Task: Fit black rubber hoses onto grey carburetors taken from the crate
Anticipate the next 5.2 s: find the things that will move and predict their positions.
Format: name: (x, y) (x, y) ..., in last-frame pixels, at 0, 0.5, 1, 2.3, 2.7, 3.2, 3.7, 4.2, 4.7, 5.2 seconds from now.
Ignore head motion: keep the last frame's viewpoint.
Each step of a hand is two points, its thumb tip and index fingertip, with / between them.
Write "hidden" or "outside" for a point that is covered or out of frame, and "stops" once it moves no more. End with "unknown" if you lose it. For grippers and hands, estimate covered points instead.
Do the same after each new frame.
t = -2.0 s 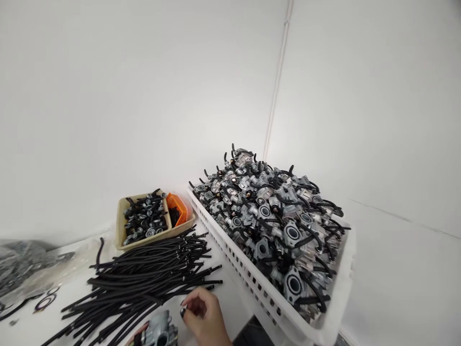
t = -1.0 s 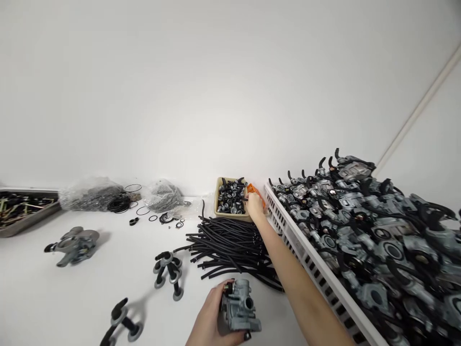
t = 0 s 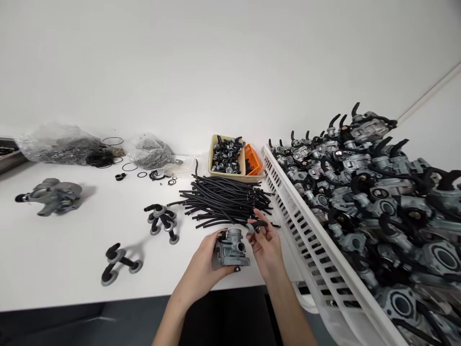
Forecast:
grey carburetor: (231, 249) (232, 248) (234, 242) (240, 241) stops
metal cap with curved black rubber hose: (256, 226) (253, 238) (253, 231) (260, 224) stops
left hand: (231, 264)/(226, 230) (229, 263)/(227, 224) (230, 255)/(224, 219) (241, 256)/(229, 216) stops
right hand: (254, 225)/(256, 209) (251, 238)/(255, 219) (247, 232)/(247, 229) (259, 223)/(256, 220) (258, 223)/(255, 220) (255, 225)/(254, 223) (256, 227)/(254, 221) (256, 225)/(255, 221) (255, 226)/(254, 222) (250, 226)/(253, 217)

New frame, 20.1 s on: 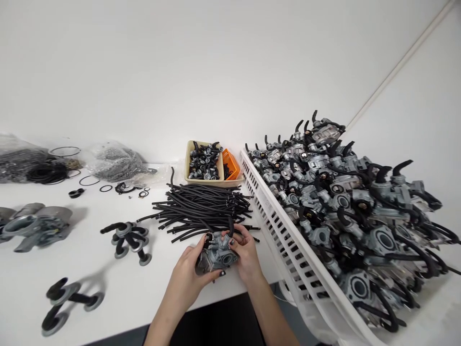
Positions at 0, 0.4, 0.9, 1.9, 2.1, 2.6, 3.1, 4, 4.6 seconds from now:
grey carburetor: (217, 254) (216, 254) (217, 254) (215, 254) (215, 254) (215, 254) (215, 254) (213, 253) (206, 261)
metal cap with curved black rubber hose: (230, 229) (230, 228) (230, 228) (229, 229) (229, 228) (232, 229) (231, 229) (225, 230) (212, 232)
left hand: (212, 266)/(205, 233) (212, 266)/(205, 234) (213, 265)/(205, 234) (213, 265)/(205, 235) (213, 265)/(205, 236) (212, 266)/(204, 237) (212, 265)/(205, 235) (212, 263)/(201, 235) (198, 257)/(200, 236)
right hand: (228, 240)/(232, 227) (228, 239)/(231, 228) (230, 237)/(231, 224) (232, 227)/(226, 221) (231, 229)/(227, 215) (223, 228)/(228, 220) (229, 229)/(226, 223) (227, 226)/(221, 222) (212, 230)/(210, 226)

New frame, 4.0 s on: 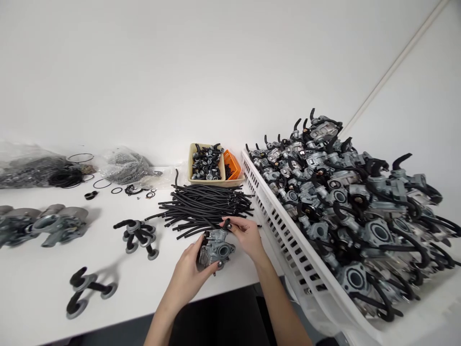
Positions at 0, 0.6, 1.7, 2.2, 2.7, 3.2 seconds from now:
grey carburetor: (215, 249) (208, 256) (202, 255) (198, 254) (201, 260) (183, 262)
metal cap with curved black rubber hose: (225, 226) (213, 228) (206, 229) (202, 227) (199, 227) (172, 231)
left hand: (215, 258)/(204, 232) (201, 251)/(203, 232) unknown
right hand: (227, 222)/(222, 219) (212, 226)/(211, 222) (208, 228)/(205, 219) (201, 264)/(210, 225) (204, 259)/(204, 233) (216, 216)/(210, 212)

